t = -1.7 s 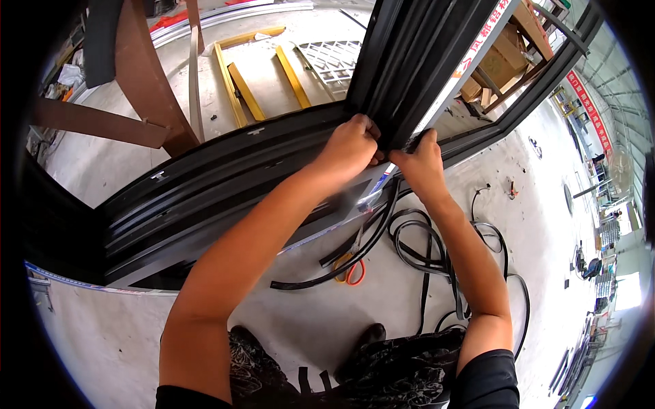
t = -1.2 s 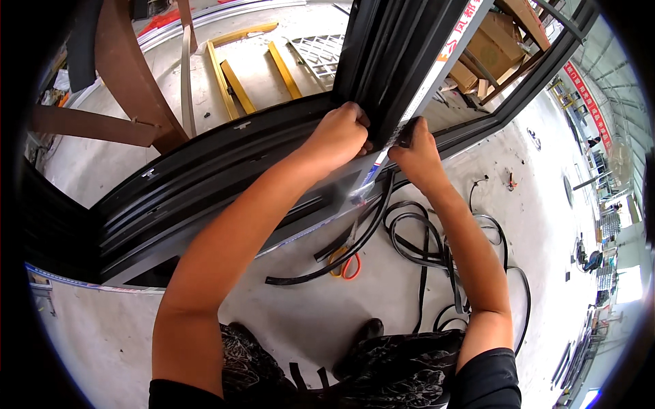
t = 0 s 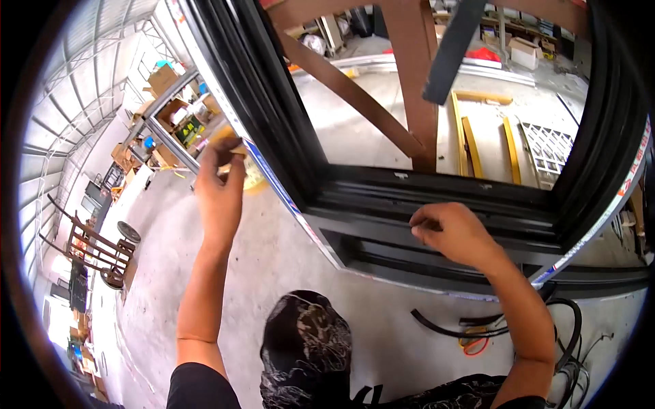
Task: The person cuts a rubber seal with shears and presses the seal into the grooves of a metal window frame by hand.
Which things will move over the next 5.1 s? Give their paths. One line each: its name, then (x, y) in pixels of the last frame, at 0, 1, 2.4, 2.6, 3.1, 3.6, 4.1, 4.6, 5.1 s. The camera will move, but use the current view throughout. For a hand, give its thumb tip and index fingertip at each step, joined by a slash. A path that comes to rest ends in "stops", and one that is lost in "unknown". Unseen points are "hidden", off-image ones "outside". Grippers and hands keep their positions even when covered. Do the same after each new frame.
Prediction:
shears with red and yellow handles: (475, 336) (475, 336) (475, 336) (485, 333) (487, 346) (458, 336) (437, 345) (444, 338) (444, 338)
short black rubber seal strip: (481, 333) (481, 333) (409, 334) (423, 331) (393, 327) (372, 318) (417, 290) (439, 258) (394, 216)
left hand: (243, 158)/(239, 142) (316, 200)/(288, 187) (408, 288)/(411, 285) (409, 292)/(415, 283) (405, 263)/(403, 270) (425, 289)/(419, 292) (470, 266)/(467, 272) (511, 228)/(508, 213) (505, 228)/(492, 223)
right hand: (416, 232)/(417, 228) (393, 245)/(398, 241) (415, 329)/(422, 323) (472, 335)/(483, 333) (479, 346)/(488, 341) (446, 336)/(458, 326) (429, 323)/(438, 308) (461, 251)/(458, 254) (499, 281)/(500, 280)

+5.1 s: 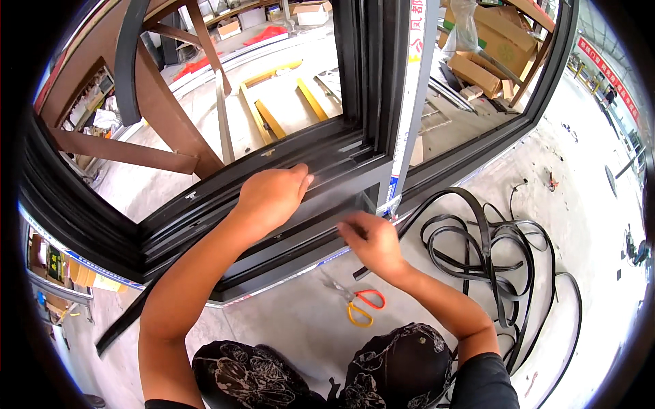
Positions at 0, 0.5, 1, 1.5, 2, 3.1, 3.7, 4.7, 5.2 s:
short black rubber seal strip: (210, 236) (237, 210) (238, 206) (237, 209) (239, 210) (274, 182) (265, 198) (237, 224) (236, 217)
left hand: (309, 178)/(295, 183) (309, 177)/(294, 181) (309, 177)/(294, 181) (311, 179)/(296, 183) (311, 180)/(298, 184) (332, 174)/(320, 177) (338, 166)/(321, 172) (308, 179)/(288, 177) (312, 181)/(290, 183)
right hand: (342, 227)/(344, 225) (344, 203)/(336, 179) (333, 205)/(333, 173) (340, 206)/(341, 178) (337, 206)/(330, 184) (351, 192)/(349, 191) (355, 188)/(358, 177) (365, 194)/(364, 171) (369, 196)/(365, 171)

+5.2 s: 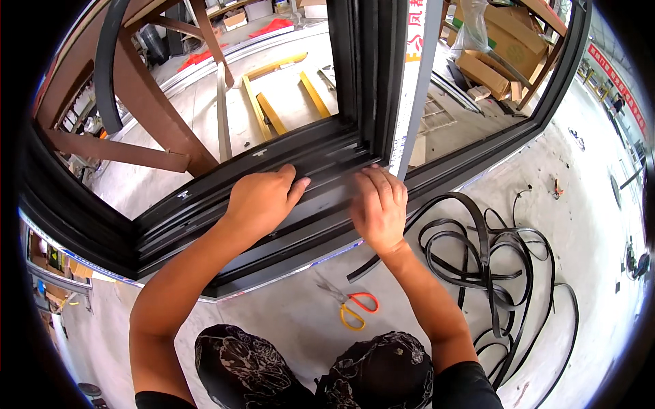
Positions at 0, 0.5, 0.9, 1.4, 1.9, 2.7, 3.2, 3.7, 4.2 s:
shears with red and yellow handles: (347, 301) (347, 301) (347, 301) (347, 301) (347, 301) (345, 303) (345, 304) (341, 306) (390, 282)
short black rubber seal strip: (225, 219) (223, 223) (210, 235) (210, 230) (232, 209) (259, 200) (258, 199) (261, 201) (305, 282)
left hand: (305, 183)/(281, 185) (300, 195)/(275, 189) (173, 260)/(164, 245) (277, 209)/(262, 188) (309, 186)/(281, 179) (332, 177)/(311, 171) (332, 177)/(311, 172) (331, 189)/(309, 184) (323, 286)/(333, 271)
right hand: (364, 201)/(360, 175) (366, 195)/(362, 171) (370, 194)/(367, 172) (358, 200)/(362, 170) (347, 257)/(350, 236) (352, 315)/(354, 302) (353, 306)/(351, 297) (346, 321)/(347, 303) (381, 287)/(383, 281)

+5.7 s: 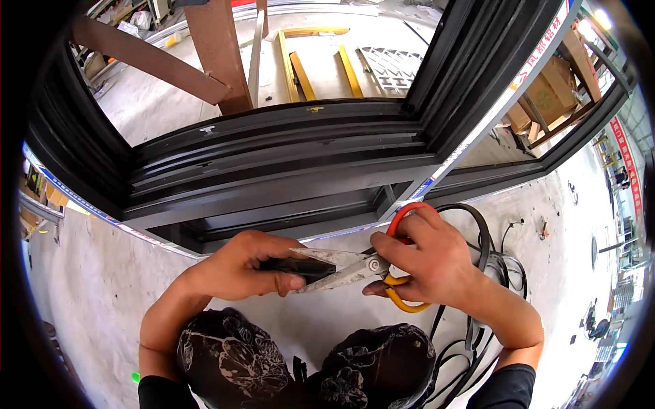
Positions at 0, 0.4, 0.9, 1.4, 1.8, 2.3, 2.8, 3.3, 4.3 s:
shears with red and yellow handles: (375, 266) (369, 268) (362, 280) (356, 274) (353, 272) (392, 232) (361, 258) (338, 262) (353, 290)
short black rubber seal strip: (292, 268) (290, 265) (288, 281) (274, 272) (266, 271) (263, 240) (261, 236) (267, 235) (271, 236)
left hand: (302, 287)/(310, 268) (302, 282)/(306, 262) (294, 299)/(304, 279) (289, 288)/(299, 271) (289, 283)/(302, 267) (293, 251)/(292, 238) (290, 243)/(288, 230) (295, 240)/(294, 217) (298, 244)/(306, 217)
right hand: (373, 291)/(377, 244) (370, 296)/(371, 248) (359, 298)/(363, 259) (349, 290)/(362, 257) (343, 288)/(360, 256) (366, 257)/(368, 235) (339, 274)/(337, 248) (318, 280)/(317, 253) (350, 294)/(357, 287)

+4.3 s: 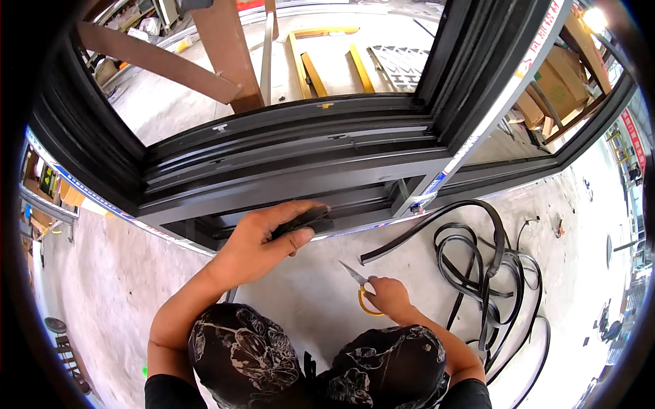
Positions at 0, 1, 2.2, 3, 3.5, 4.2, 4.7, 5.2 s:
short black rubber seal strip: (283, 229) (274, 149) (289, 152) (287, 149) (279, 147) (286, 151) (282, 154) (278, 161)
left hand: (309, 237)/(317, 211) (365, 133)/(350, 125) (369, 150)/(352, 149) (371, 148)/(351, 145) (368, 148)/(351, 144) (369, 148)/(353, 146) (372, 147)/(354, 150) (364, 153)/(351, 151)
right hand: (363, 291)/(371, 284) (321, 195)/(316, 199) (391, 186)/(406, 150) (395, 188)/(410, 150) (402, 180)/(400, 154) (403, 176)/(400, 158) (399, 181)/(400, 147) (383, 184)/(383, 145)

